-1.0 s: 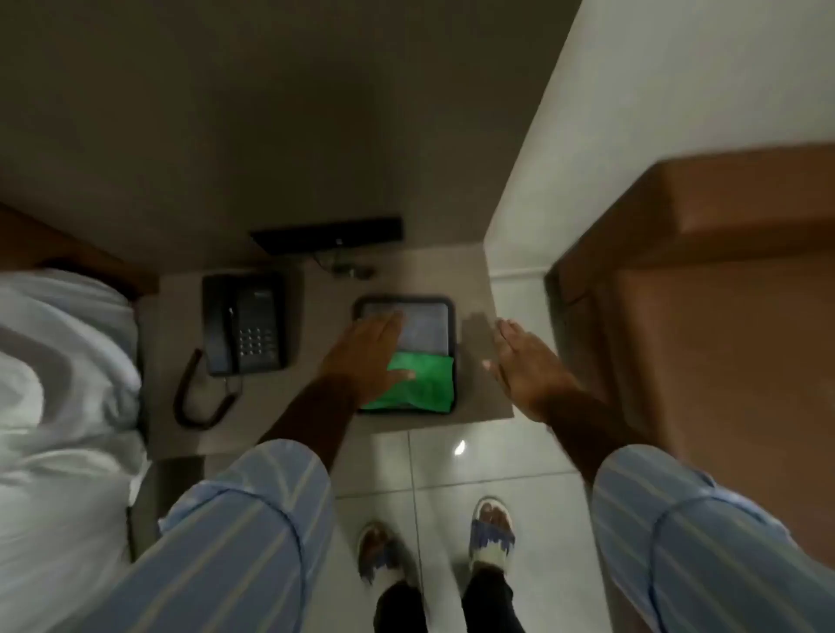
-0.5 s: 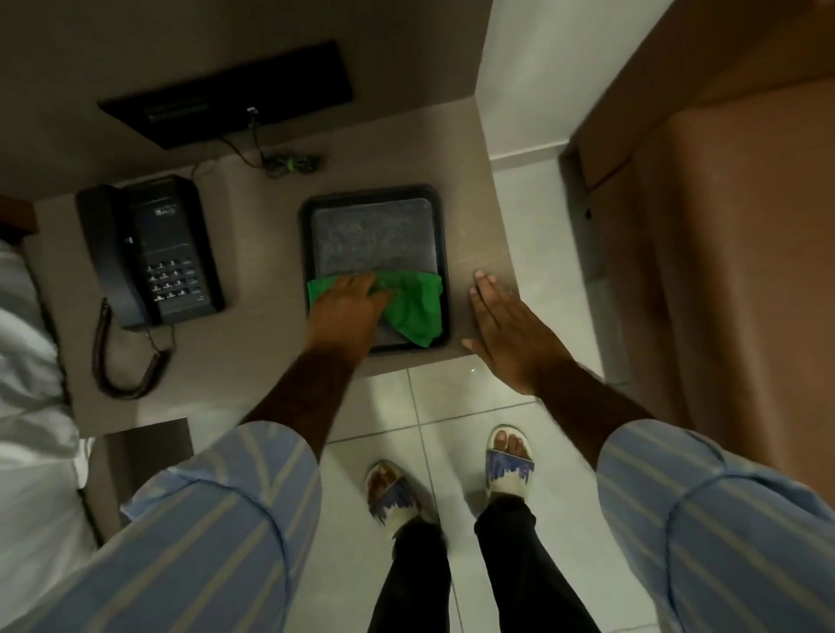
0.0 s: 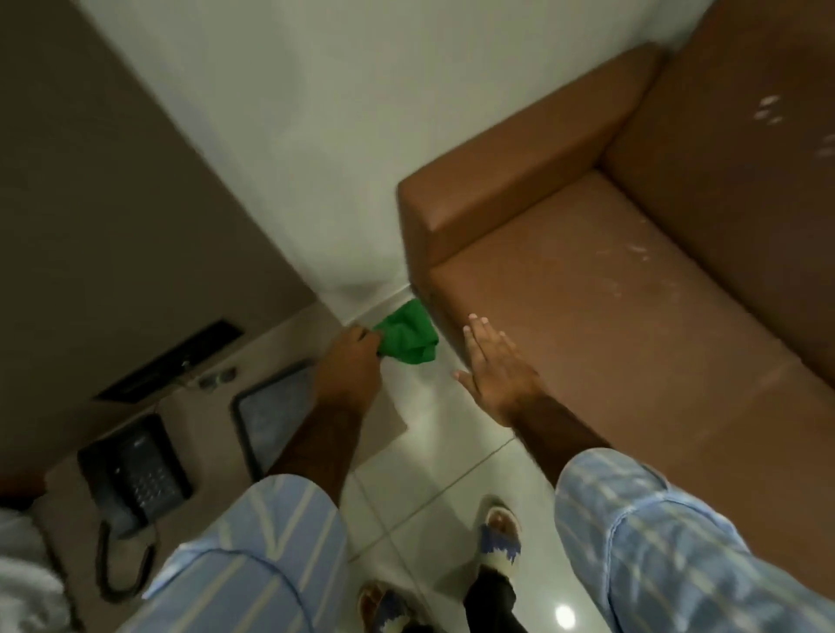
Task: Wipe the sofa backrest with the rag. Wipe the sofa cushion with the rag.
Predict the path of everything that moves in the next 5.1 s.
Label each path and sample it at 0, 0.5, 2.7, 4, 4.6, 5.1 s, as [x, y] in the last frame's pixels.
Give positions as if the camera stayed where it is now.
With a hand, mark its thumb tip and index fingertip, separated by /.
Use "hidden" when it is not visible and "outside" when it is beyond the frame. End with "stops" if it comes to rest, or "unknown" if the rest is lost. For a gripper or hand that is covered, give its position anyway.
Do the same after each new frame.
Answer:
green rag: [404, 334] [708, 211] [689, 169] [650, 334] [705, 286] [676, 271]
left hand: [374, 354]/[377, 344] [690, 223]/[676, 195] [677, 177]/[678, 157] [639, 333]/[656, 336] [698, 283]/[703, 289] [664, 279]/[673, 275]
right hand: [455, 365]/[471, 321] [822, 272]/outside outside [701, 391]/[740, 391] stops

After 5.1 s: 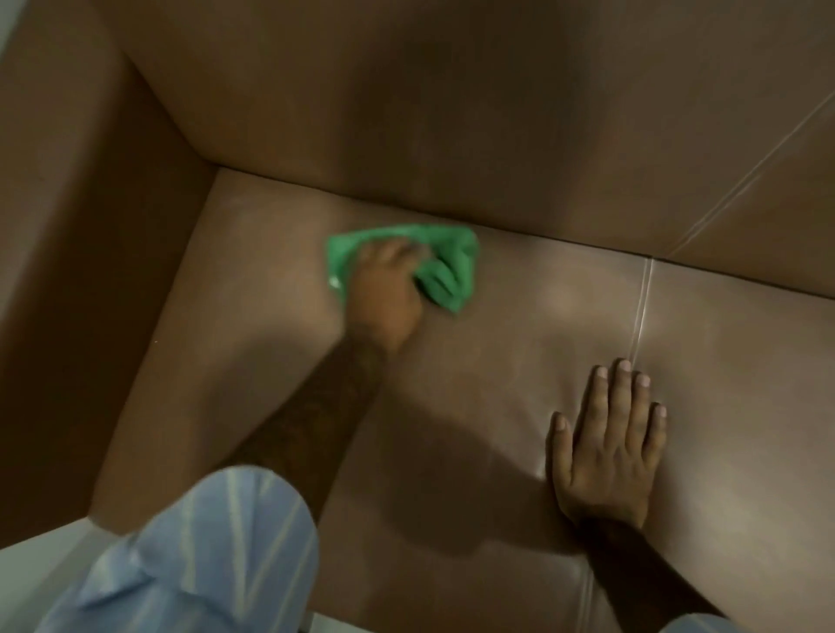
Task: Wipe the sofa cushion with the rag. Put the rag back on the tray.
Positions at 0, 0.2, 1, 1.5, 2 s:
green rag: [415, 257] [424, 271] [292, 496] outside outside
left hand: [405, 286]/[420, 261] [398, 291]/[430, 274] [257, 546]/[270, 491] outside outside
right hand: [568, 416]/[615, 369] [570, 416]/[617, 371] [444, 466]/[489, 414] outside outside

